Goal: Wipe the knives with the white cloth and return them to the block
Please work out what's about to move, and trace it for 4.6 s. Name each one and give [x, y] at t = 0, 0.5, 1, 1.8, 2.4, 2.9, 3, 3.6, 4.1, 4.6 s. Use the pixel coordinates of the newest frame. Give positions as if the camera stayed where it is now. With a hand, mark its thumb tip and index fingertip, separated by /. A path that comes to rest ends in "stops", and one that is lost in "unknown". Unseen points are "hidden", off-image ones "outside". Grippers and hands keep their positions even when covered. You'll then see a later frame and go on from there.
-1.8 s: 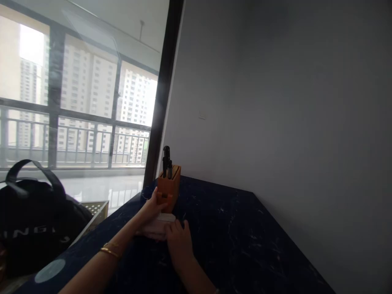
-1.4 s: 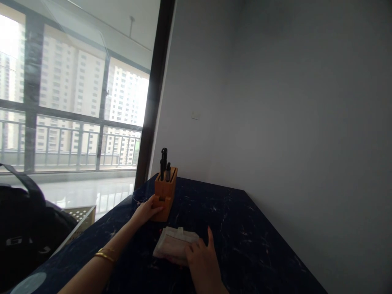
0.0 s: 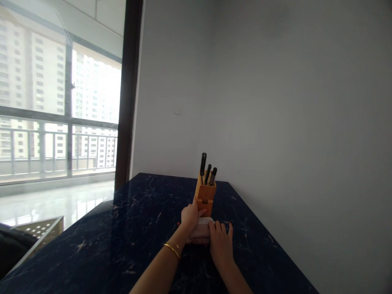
white cloth with red pattern: [202, 230] [200, 230] [193, 232] [193, 232] [193, 232] [197, 230] [198, 229] [201, 230] [227, 224] [211, 235]
cleaver with black handle: [203, 167] [203, 167] [202, 168] [195, 130] [166, 223] [163, 225] [164, 226] [168, 236] [164, 239] [172, 248]
left hand: [204, 209]/[196, 199] [191, 220]/[190, 211] [169, 248]/[167, 252] [169, 244]/[169, 251] [155, 224]/[177, 230] [162, 239]/[169, 237] [159, 242]/[167, 240] [143, 259]/[157, 255] [135, 251]/[147, 256] [142, 259]/[155, 266]
right hand: [216, 237]/[210, 225] [216, 231]/[208, 222] [205, 157]/[211, 156] [188, 90]/[193, 97] [160, 248]/[162, 234] [192, 242]/[186, 228] [199, 239]/[194, 227] [211, 222]/[210, 223] [243, 209]/[245, 207] [218, 217]/[218, 216]

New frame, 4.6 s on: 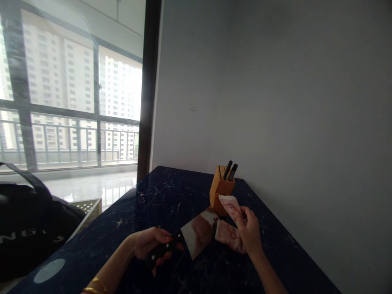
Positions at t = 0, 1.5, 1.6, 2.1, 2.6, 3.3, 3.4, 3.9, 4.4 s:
white cloth with red pattern: [231, 226] [227, 230] [224, 230] [224, 229] [220, 229] [214, 233] [218, 233] [216, 236] [219, 243]
left hand: [170, 239]/[180, 247] [181, 238]/[174, 243] stops
right hand: [236, 211]/[236, 210] [225, 230]/[217, 226] [216, 234]/[209, 228] [209, 233]/[202, 222] [210, 237]/[199, 223] [203, 241]/[193, 236] [207, 236]/[198, 235] [207, 239]/[198, 241] [211, 247]/[201, 250]

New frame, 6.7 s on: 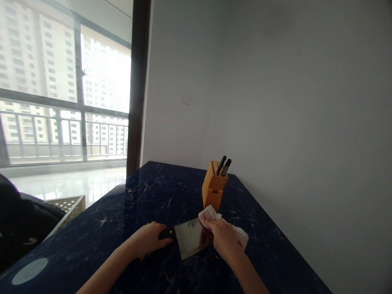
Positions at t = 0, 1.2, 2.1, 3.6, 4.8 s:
white cloth with red pattern: [223, 226] [241, 241] [238, 233] [209, 233] [237, 244]
right hand: [215, 231]/[203, 223] [228, 230]/[221, 227] [227, 225]/[218, 218] [201, 239]/[190, 236] [216, 228]/[210, 225]

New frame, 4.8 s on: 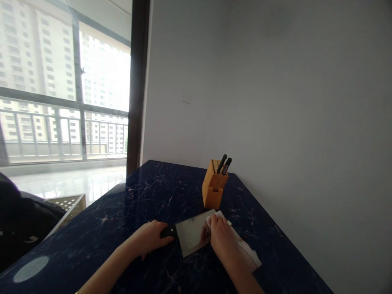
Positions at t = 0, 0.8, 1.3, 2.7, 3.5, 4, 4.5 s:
white cloth with red pattern: [237, 243] [211, 227] [207, 235] [207, 236] [206, 231] [207, 233] [209, 242]
cleaver with black handle: [192, 234] [185, 236] [173, 233] [173, 234] [177, 236] [173, 233] [177, 232]
right hand: [217, 227]/[210, 224] [197, 231]/[188, 218] [188, 240]/[177, 231] [193, 246]/[181, 245] [190, 243]/[177, 236] [190, 245]/[181, 247] [198, 252]/[185, 248]

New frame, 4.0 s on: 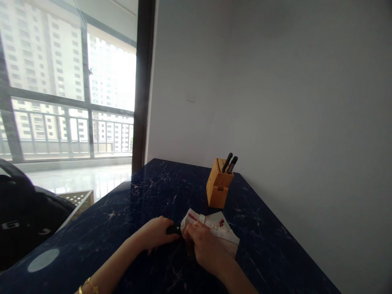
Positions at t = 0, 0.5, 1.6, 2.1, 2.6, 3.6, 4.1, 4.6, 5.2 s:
white cloth with red pattern: [213, 231] [214, 240] [217, 242] [243, 232] [223, 231] [235, 253] [227, 244] [228, 245] [246, 246]
cleaver with black handle: [178, 230] [182, 229] [187, 225] [197, 233] [189, 235] [197, 225] [186, 237] [184, 235] [197, 233]
right hand: [196, 243]/[186, 244] [204, 250]/[190, 245] [197, 251]/[189, 252] [223, 224]/[213, 217] [200, 231]/[188, 219] [204, 253]/[190, 243] [190, 230]/[180, 229] [189, 235]/[179, 233] [214, 221]/[206, 211]

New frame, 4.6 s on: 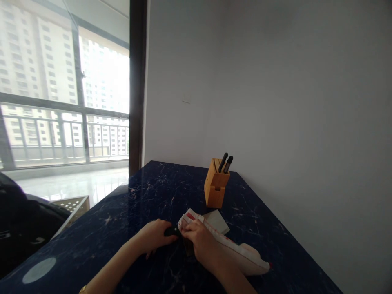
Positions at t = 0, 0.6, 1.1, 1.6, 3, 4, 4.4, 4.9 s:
white cloth with red pattern: [225, 244] [243, 244] [252, 260] [224, 247] hidden [256, 241] [241, 236] [226, 232]
cleaver with black handle: [182, 236] [195, 233] [195, 232] [180, 233] [198, 226] [197, 226] [192, 231] [187, 235]
left hand: [175, 236]/[169, 236] [176, 236]/[171, 237] [175, 236]/[170, 236] [175, 236]/[169, 236] [175, 229]/[170, 228] [178, 236]/[174, 231] [181, 247]/[175, 243] [184, 241]/[174, 241]
right hand: [187, 236]/[176, 235] [211, 221]/[203, 211] [212, 241]/[203, 239] [189, 234]/[178, 225] unknown

